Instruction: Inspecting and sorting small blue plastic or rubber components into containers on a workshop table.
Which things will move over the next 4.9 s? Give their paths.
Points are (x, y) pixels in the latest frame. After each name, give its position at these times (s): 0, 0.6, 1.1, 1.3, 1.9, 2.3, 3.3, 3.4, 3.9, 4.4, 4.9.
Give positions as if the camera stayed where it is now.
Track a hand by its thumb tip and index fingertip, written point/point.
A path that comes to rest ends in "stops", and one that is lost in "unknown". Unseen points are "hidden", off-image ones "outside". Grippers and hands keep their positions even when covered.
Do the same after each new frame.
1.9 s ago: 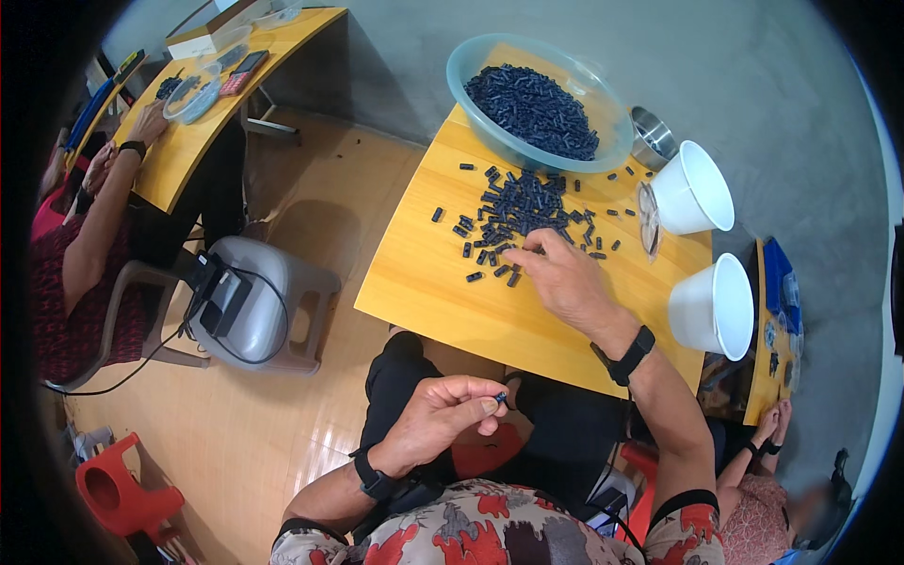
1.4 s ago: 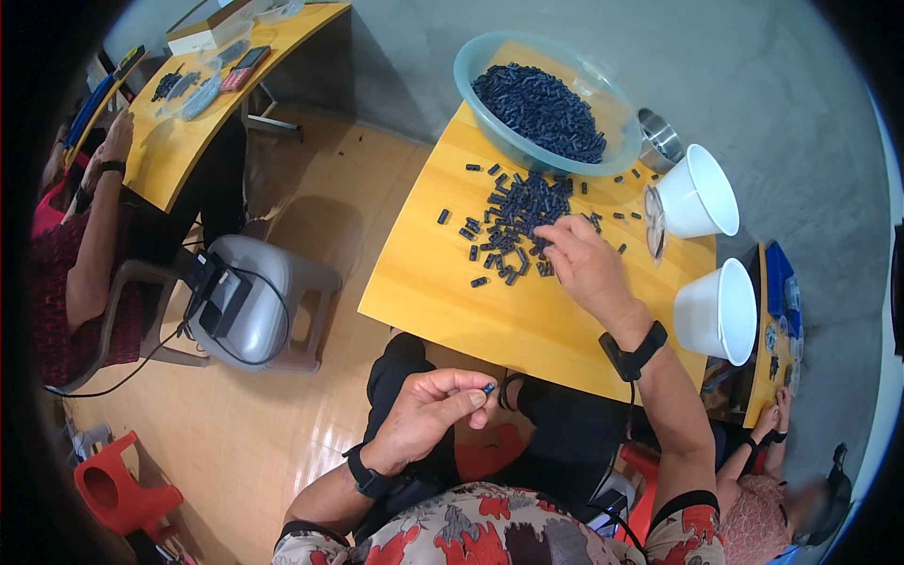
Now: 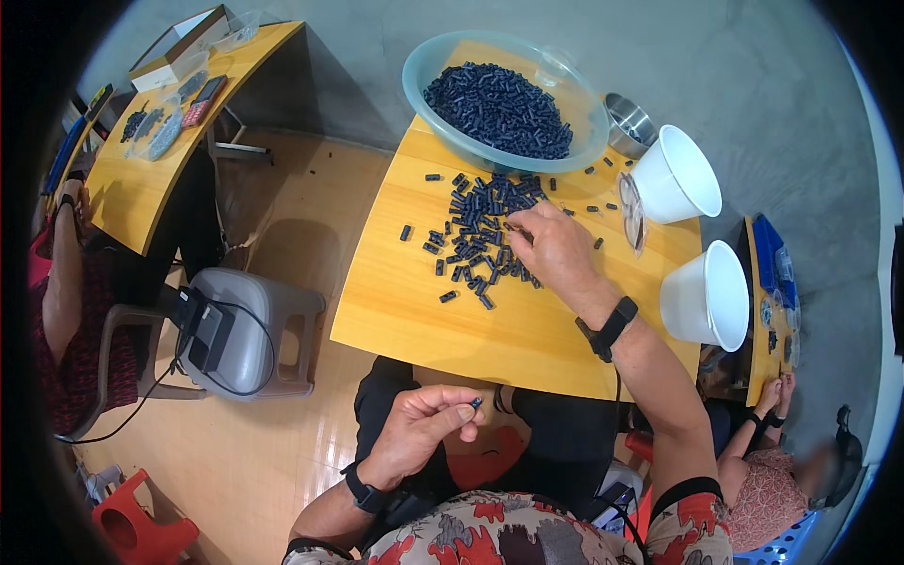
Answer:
small dark blue plastic shell: (476, 403) (482, 412) (523, 476) (529, 482) (522, 484) (527, 486) (527, 499) stops
small dark blue plastic cover piece: (508, 226) (514, 389) (540, 484) (545, 494) (556, 487) (540, 496) (538, 506) (540, 505) (540, 504) (534, 499) (535, 493)
left hand: (464, 412)/(476, 401) (468, 423)/(481, 410) (506, 486)/(521, 470) (514, 493)/(529, 479) (510, 495)/(523, 482) (514, 497)/(528, 486) (526, 513)/(537, 498) (527, 515)/(537, 498) (530, 513)/(539, 499) (526, 509)/(534, 500) (521, 508)/(538, 493)
right hand: (515, 234)/(518, 226) (532, 381)/(532, 376) (556, 480)/(561, 482) (562, 491)/(565, 493) (572, 486)/(571, 486) (557, 493)/(555, 495) (553, 496)/(552, 504) (554, 500)/(552, 504) (555, 499)/(559, 503) (547, 496)/(543, 498) (543, 496)/(540, 493)

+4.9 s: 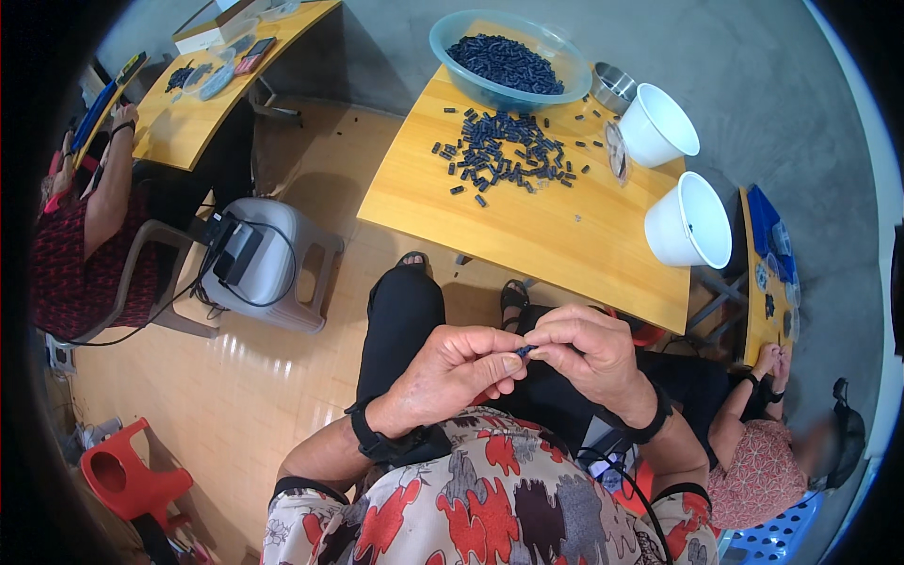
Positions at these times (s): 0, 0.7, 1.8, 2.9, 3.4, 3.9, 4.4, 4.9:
left hand: (513, 366)/(530, 355) (511, 351)/(530, 346) (523, 346)/(539, 356) (518, 362)/(536, 355) (516, 364)/(531, 351) (512, 357)/(525, 349) (515, 347)/(528, 347) (511, 346)/(524, 348)
right hand: (534, 354)/(530, 341) (514, 368)/(525, 320) (525, 346)/(532, 318) (542, 338)/(530, 329) (538, 343)/(531, 333) (533, 352)/(533, 325) (518, 354)/(530, 321) (528, 360)/(531, 327)

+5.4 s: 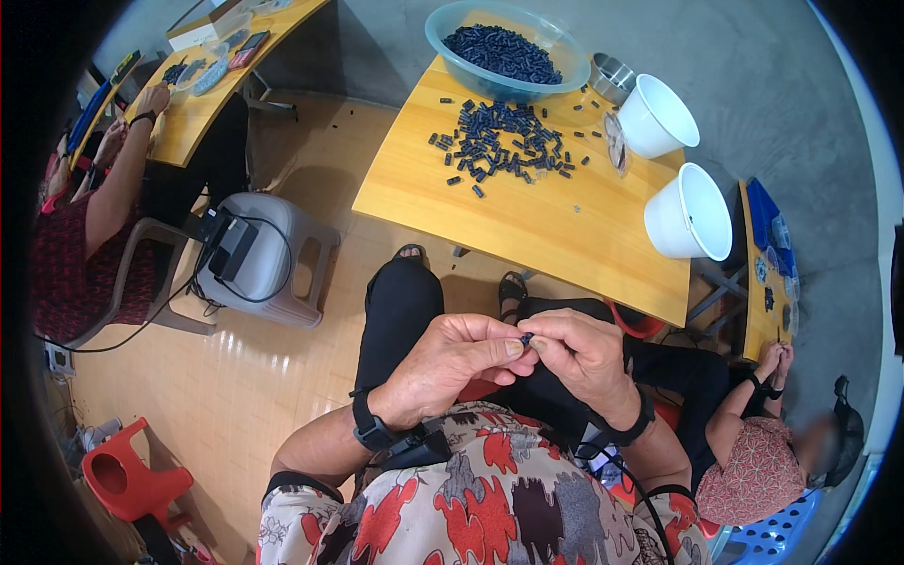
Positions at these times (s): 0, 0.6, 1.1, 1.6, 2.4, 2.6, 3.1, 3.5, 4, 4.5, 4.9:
small dark blue plastic shell: (525, 339) (528, 337) (532, 338) (630, 270) (708, 206) hidden hidden hidden hidden hidden hidden
small dark blue plastic cover piece: (528, 338) (529, 336) (534, 337) (631, 269) (708, 206) hidden hidden hidden hidden hidden hidden
tiny metal spring clip: (576, 209) (576, 209) (576, 209) (576, 209) (576, 209) (576, 209) (574, 208) (567, 226) (553, 258) stops
left hand: (512, 344)/(524, 344) (511, 341)/(524, 343) (527, 347)/(540, 352) (524, 327)/(534, 344) (502, 304)/(516, 308) (501, 303)/(514, 308) (500, 300)/(513, 307) (513, 259)/(524, 264) (539, 260)/(547, 261) (538, 262)/(543, 268) (536, 262)/(541, 271)
right hand: (532, 341)/(529, 327) (514, 359)/(527, 321) (524, 346)/(536, 320) (524, 332)/(533, 307) (698, 216)/(706, 198) (696, 213)/(708, 195) (576, 218)/(576, 207) (567, 231)/(570, 224) (554, 265)/(558, 257) stops

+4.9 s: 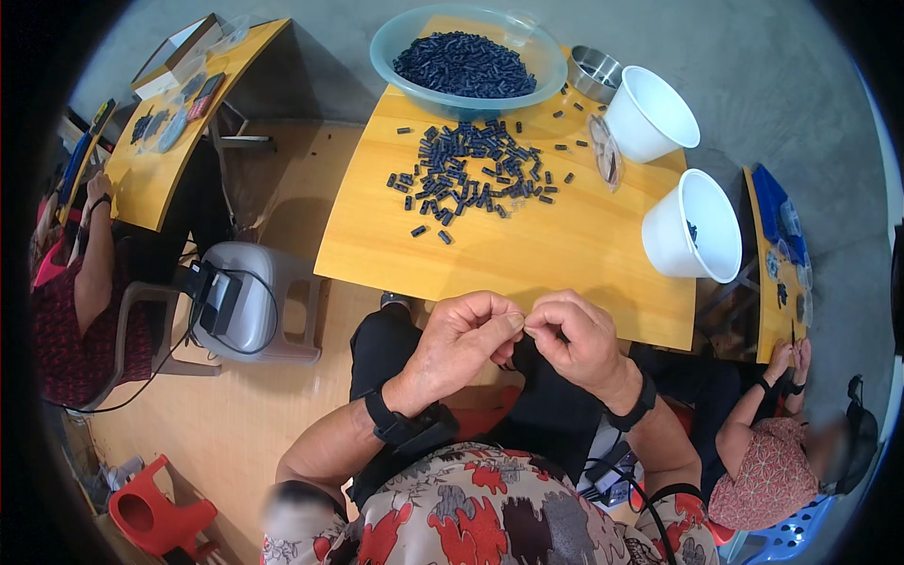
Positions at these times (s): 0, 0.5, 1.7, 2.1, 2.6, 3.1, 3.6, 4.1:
tiny metal spring clip: (524, 322) (526, 322) (524, 325) (526, 329) (527, 343) (520, 335) (512, 316) (512, 312)
left hand: (512, 319)/(519, 327) (516, 328)/(521, 323) (512, 331)/(518, 338) (512, 334)/(519, 342) (515, 345)/(517, 350) (508, 340)/(506, 336) (502, 316)/(500, 319) (503, 308)/(502, 315)
right hand: (534, 323)/(538, 314) (535, 322)/(532, 316) (528, 330)/(534, 320) (530, 332)/(533, 324) (529, 347)/(537, 335) (532, 336)/(536, 325) (523, 317)/(529, 308) (518, 314)/(524, 305)

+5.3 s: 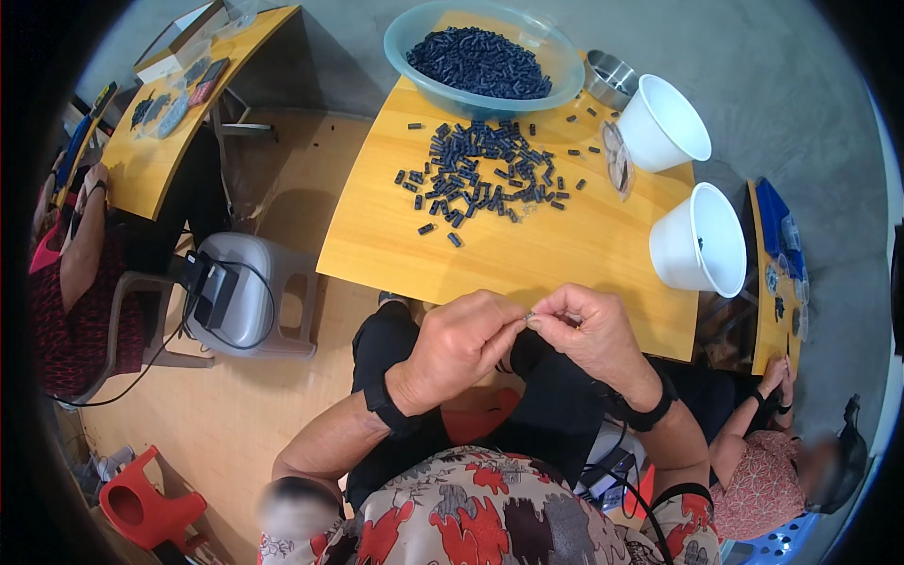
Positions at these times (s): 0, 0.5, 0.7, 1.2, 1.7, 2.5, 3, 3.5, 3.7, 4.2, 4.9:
tiny metal spring clip: (530, 316) (524, 317) (524, 301) (560, 244) hidden hidden hidden hidden hidden hidden hidden
small dark blue plastic shell: hidden hidden hidden hidden hidden (502, 226) (503, 252) (525, 259) (547, 244) (563, 262) (520, 338)
left hand: (516, 324)/(517, 311) (509, 323)/(509, 317) (499, 307)/(499, 309) (502, 264)/(496, 266) (496, 254)/(501, 252) (502, 338)/(510, 335) (483, 328)/(495, 326) (480, 322)/(492, 317) (482, 322)/(494, 316) (485, 329)/(498, 324) (499, 352)/(512, 335)
right hand: (534, 317)/(539, 316) (530, 320)/(535, 317) (536, 306)/(541, 301) (565, 255)/(569, 251) (561, 267)/(560, 249) (543, 241)/(529, 223) (508, 263)/(503, 247) (526, 268)/(522, 261) (550, 254)/(545, 245) (567, 272)/(558, 259) (536, 344)/(529, 335)

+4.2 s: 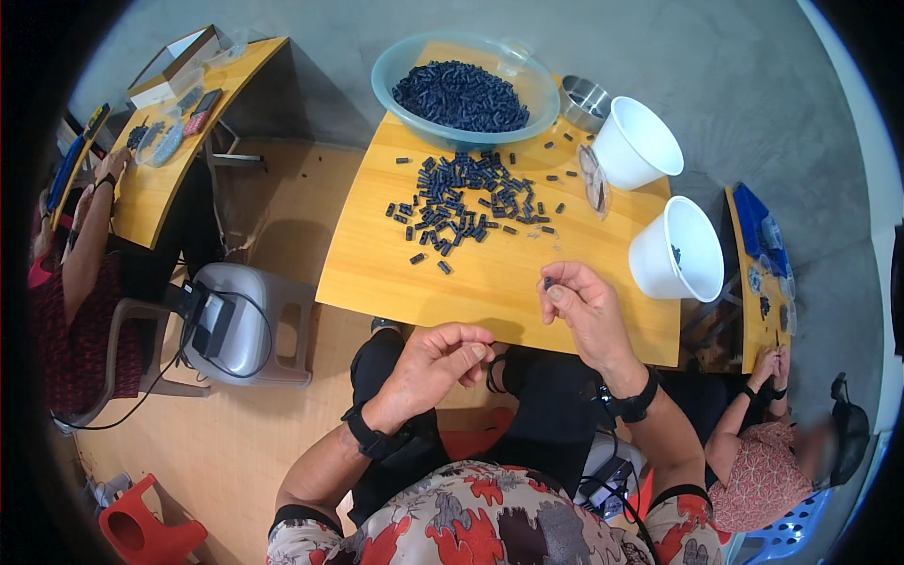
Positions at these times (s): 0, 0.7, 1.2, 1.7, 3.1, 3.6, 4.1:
tiny metal spring clip: hidden hidden hidden hidden hidden (542, 397) (537, 448)
small dark blue plastic shell: (547, 282) (510, 355) (498, 369) (476, 375) (480, 383) (502, 410) (520, 445)
left hand: (477, 349)/(489, 344) (491, 369)/(502, 353) (495, 384)/(504, 372) (467, 380)/(478, 375) (475, 394)/(481, 385) (493, 427)/(505, 412) (504, 464)/(522, 449)
right hand: (550, 291)/(541, 279) (525, 359)/(518, 352) (509, 375)/(509, 367) (520, 368)/(515, 360) (544, 290)/(546, 286) (549, 394)/(543, 387) (543, 447)/(540, 437)

